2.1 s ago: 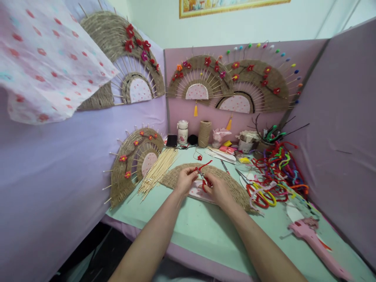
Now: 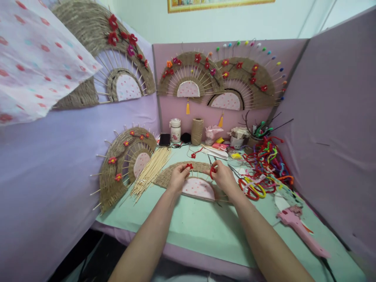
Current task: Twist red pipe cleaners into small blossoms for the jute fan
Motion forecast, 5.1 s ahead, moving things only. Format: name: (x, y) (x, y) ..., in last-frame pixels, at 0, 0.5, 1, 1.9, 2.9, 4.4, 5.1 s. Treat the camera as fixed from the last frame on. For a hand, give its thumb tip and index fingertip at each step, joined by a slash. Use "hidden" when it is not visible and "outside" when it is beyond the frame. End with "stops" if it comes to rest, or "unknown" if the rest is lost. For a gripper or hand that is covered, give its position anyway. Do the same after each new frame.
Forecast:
red-handled scissors: (211, 168) (203, 164) (198, 177) (196, 174) (196, 173) (180, 156) (186, 155)
red pipe cleaner blossom: (190, 166) (192, 166) (195, 173) (193, 170) (191, 169) (177, 160) (201, 168)
left hand: (192, 167)/(191, 166) (194, 167)/(193, 165) (197, 173)/(198, 173) (195, 170)/(196, 172) (195, 169)/(197, 171) (179, 161)/(178, 159) (202, 176)/(205, 170)
right hand: (206, 169)/(212, 167) (197, 171)/(203, 164) (192, 183)/(198, 172) (192, 180)/(198, 171) (193, 179)/(201, 171) (181, 156)/(180, 156) (204, 170)/(202, 173)

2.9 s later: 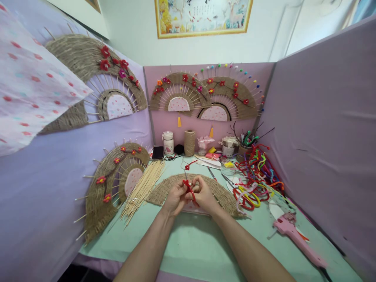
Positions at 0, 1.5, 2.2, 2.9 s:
red-handled scissors: (189, 188) (174, 170) (179, 168) (179, 168)
red pipe cleaner blossom: (184, 183) (170, 175) (195, 182) (192, 184)
left hand: (188, 184)/(190, 185) (172, 176)/(172, 174) (197, 190)/(198, 183) (195, 186)/(193, 183)
right hand: (186, 194)/(195, 185) (175, 170)/(174, 170) (198, 183)/(196, 186) (195, 186)/(195, 188)

